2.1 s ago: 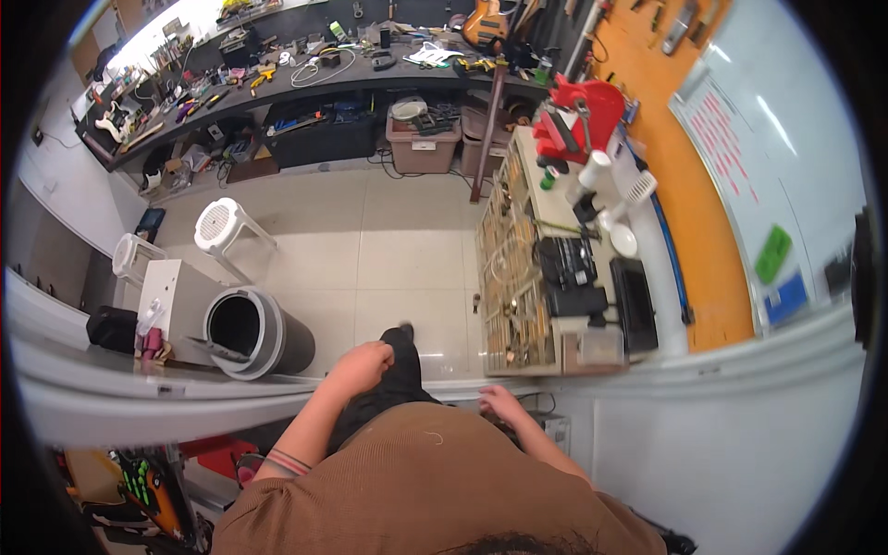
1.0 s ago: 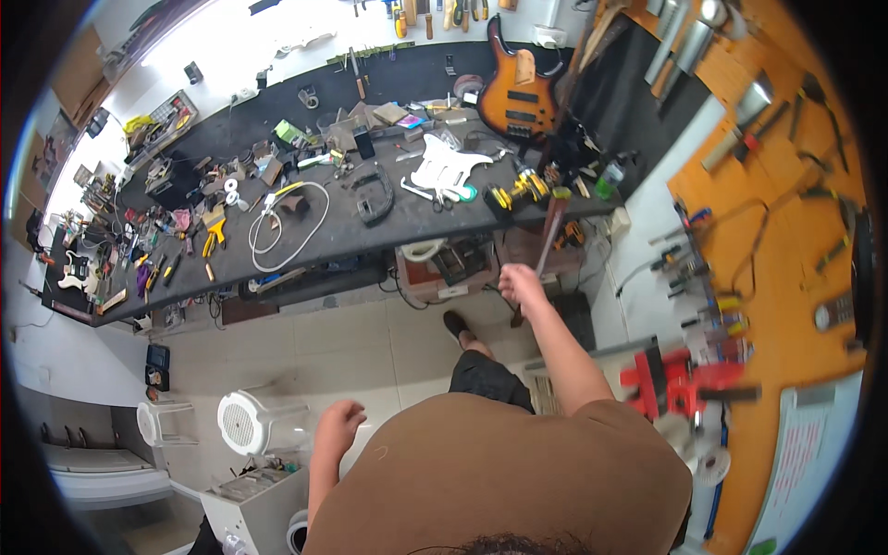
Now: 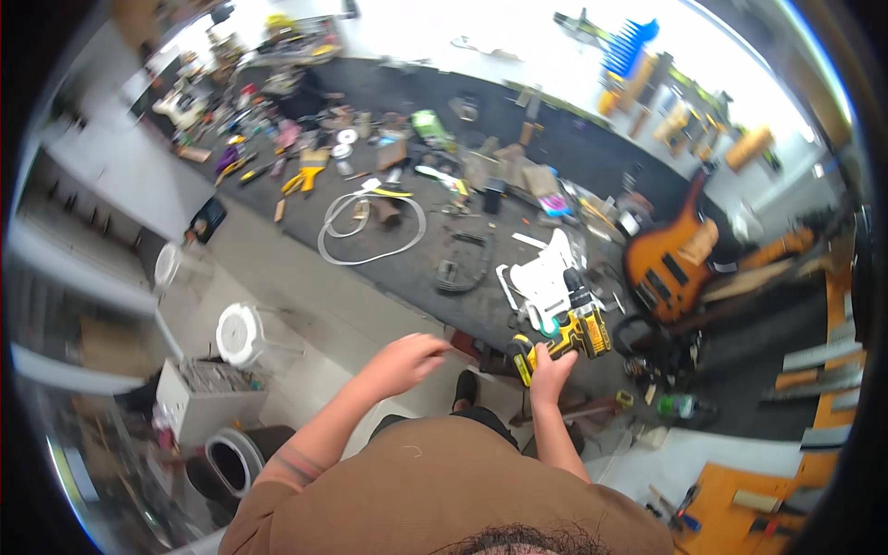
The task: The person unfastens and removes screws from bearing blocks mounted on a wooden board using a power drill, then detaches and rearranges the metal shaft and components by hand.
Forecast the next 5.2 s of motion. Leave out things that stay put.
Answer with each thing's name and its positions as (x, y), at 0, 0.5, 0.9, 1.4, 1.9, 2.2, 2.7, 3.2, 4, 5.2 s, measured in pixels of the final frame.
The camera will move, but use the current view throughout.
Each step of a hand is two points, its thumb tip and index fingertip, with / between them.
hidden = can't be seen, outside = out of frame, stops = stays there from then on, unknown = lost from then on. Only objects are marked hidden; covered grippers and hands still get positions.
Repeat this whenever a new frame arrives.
yellow and black cordless drill: (566, 334) (235, 471) outside outside outside outside outside outside hidden hidden
left hand: (440, 367)/(443, 345) (277, 453)/(245, 427) (273, 554)/(265, 548) outside outside outside outside outside outside unknown
right hand: (540, 344)/(554, 343) (339, 447)/(320, 442) (292, 483)/(282, 484) (279, 547)/(284, 546) outside outside outside outside outside unknown

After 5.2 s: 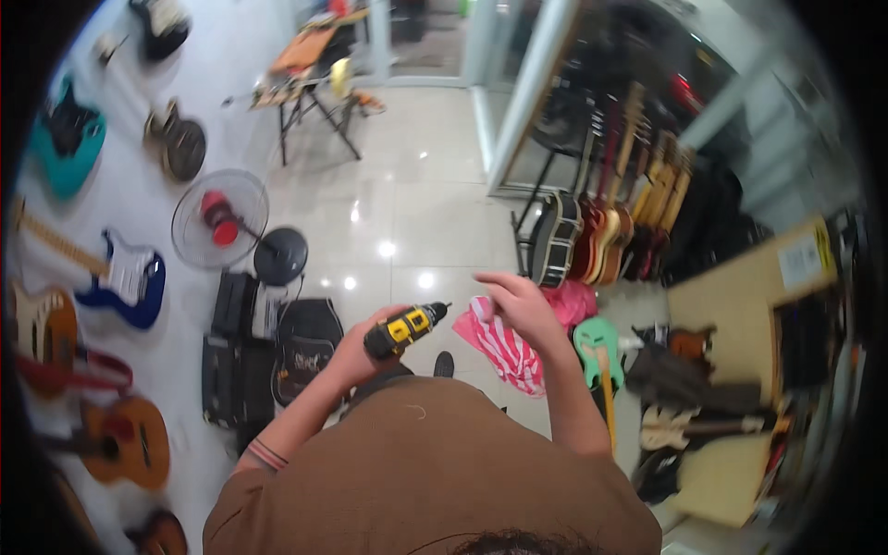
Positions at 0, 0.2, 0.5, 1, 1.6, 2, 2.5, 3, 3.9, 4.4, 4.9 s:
yellow and black cordless drill: (402, 332) (357, 313) (320, 271) (311, 156) (288, 107) (267, 100) (256, 95) (255, 88) (251, 90) (245, 93) (264, 73)
adjustable wrench: hidden hidden hidden (277, 89) (277, 89) (277, 89) (277, 89) (282, 91) (288, 62) stops
red-handled pliers: hidden hidden (281, 78) (281, 78) (281, 78) (281, 78) (281, 78) (281, 78) (281, 78) (278, 81) (295, 61)
left hand: (400, 352)/(404, 309) (374, 332)/(363, 295) (332, 283)/(319, 261) (311, 169)/(309, 151) (292, 113)/(288, 101) (268, 104)/(266, 97) (258, 97)/(257, 93) (257, 90)/(256, 84) (254, 91)/(252, 88) (249, 94)/(246, 91) (266, 76)/(267, 70)
right hand: (491, 290)/(482, 275) (342, 203)/(331, 179) (317, 166)/(311, 166) (500, 296)/(508, 304) (331, 105)/(331, 110) (301, 93)/(302, 88) (301, 98)/(303, 95) (293, 100)/(298, 100) (298, 73)/(299, 72) (290, 85)/(288, 83) (304, 67)/(304, 62)

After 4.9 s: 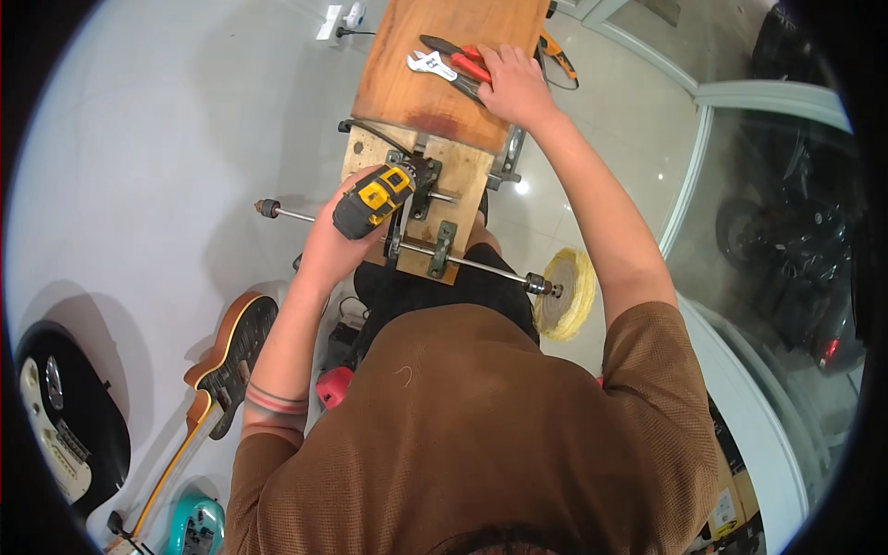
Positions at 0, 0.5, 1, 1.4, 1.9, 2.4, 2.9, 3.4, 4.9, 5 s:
yellow and black cordless drill: (375, 200) (382, 210) (377, 221) (369, 206) (374, 212) stops
left hand: (387, 224)/(382, 173) (379, 228)/(392, 172) (378, 222)/(399, 175) (370, 218)/(378, 201) (370, 228)/(374, 212) (372, 232)/(375, 215) (367, 232)/(371, 215) (365, 229)/(368, 215) (374, 225)/(369, 219) (374, 225)/(369, 219)
right hand: (487, 84)/(486, 52) (469, 181)/(466, 162) (417, 216)/(413, 193) (348, 216)/(355, 183) (357, 217)/(364, 203) (358, 222)/(365, 205) stops

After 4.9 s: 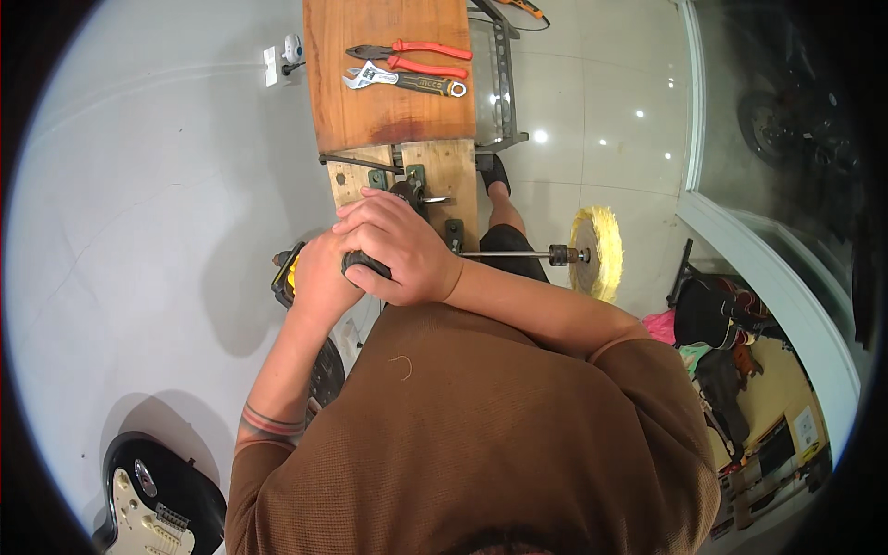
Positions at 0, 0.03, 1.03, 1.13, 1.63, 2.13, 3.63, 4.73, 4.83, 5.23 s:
yellow and black cordless drill: (366, 250) (366, 250) (372, 236) (369, 237) (368, 277) (385, 279) (383, 286) stops
dark metal screw: hidden hidden hidden hidden (405, 168) (462, 164) hidden hidden hidden hidden
left hand: (373, 254)/(367, 250) (373, 254)/(367, 250) (372, 250)/(370, 200) (371, 253)/(367, 202) (373, 294)/(368, 246) (390, 293)/(384, 247) (389, 289)/(380, 265) stops
right hand: (352, 272)/(349, 248) (351, 272)/(349, 248) (422, 175)/(412, 166) (421, 176)/(412, 166) (411, 174)/(410, 168) (471, 158)/(457, 155) (356, 286)/(332, 286) (347, 294)/(342, 296) stops

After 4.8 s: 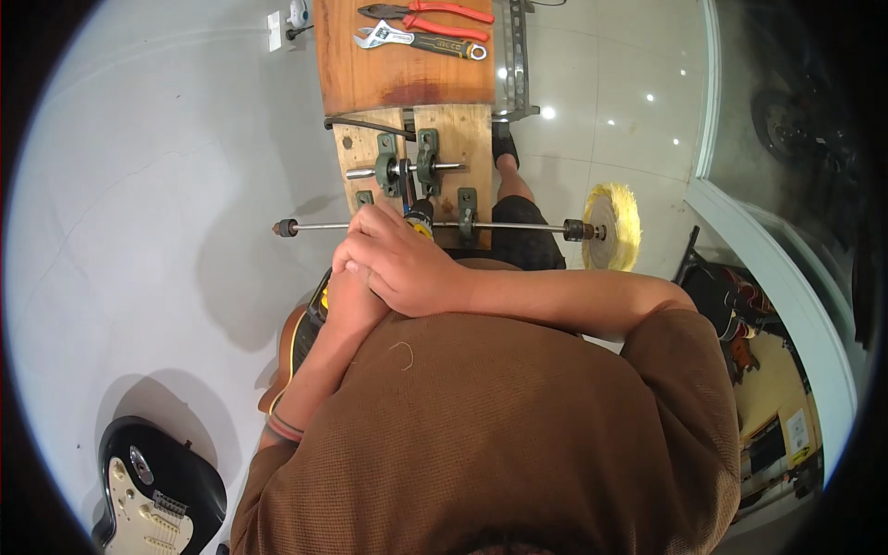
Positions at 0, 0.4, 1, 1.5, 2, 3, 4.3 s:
yellow and black cordless drill: (388, 258) (389, 260) (402, 257) (405, 257) (408, 258) (326, 207) (316, 221)
left hand: (399, 267)/(390, 238) (399, 265)/(392, 233) (407, 269)/(397, 221) (403, 267)/(395, 225) (409, 270)/(397, 222) (338, 225)/(325, 177) (328, 208)/(331, 195)
right hand: (353, 264)/(349, 266) (355, 263)/(346, 267) (463, 171)/(459, 169) (442, 202)/(442, 192) (442, 200)/(441, 191) (441, 183)/(438, 180) (305, 237)/(304, 219)

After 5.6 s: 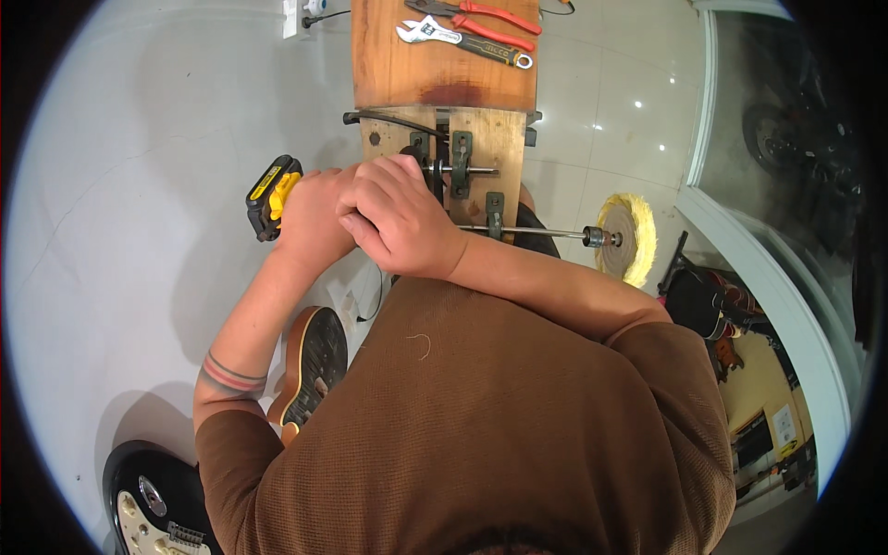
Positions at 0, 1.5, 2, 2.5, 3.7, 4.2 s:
yellow and black cordless drill: (361, 205) (389, 208) (389, 207) (387, 208) (364, 255) (374, 246)
left hand: (365, 207)/(359, 199) (378, 216)/(388, 163) (377, 217)/(386, 163) (375, 217)/(384, 166) (371, 267)/(366, 217) (380, 260)/(377, 213)
right hand: (349, 215)/(353, 207) (433, 137)/(425, 127) (427, 137)/(420, 132) (427, 138)/(420, 132) (431, 137)/(427, 142) (420, 129)/(408, 134)

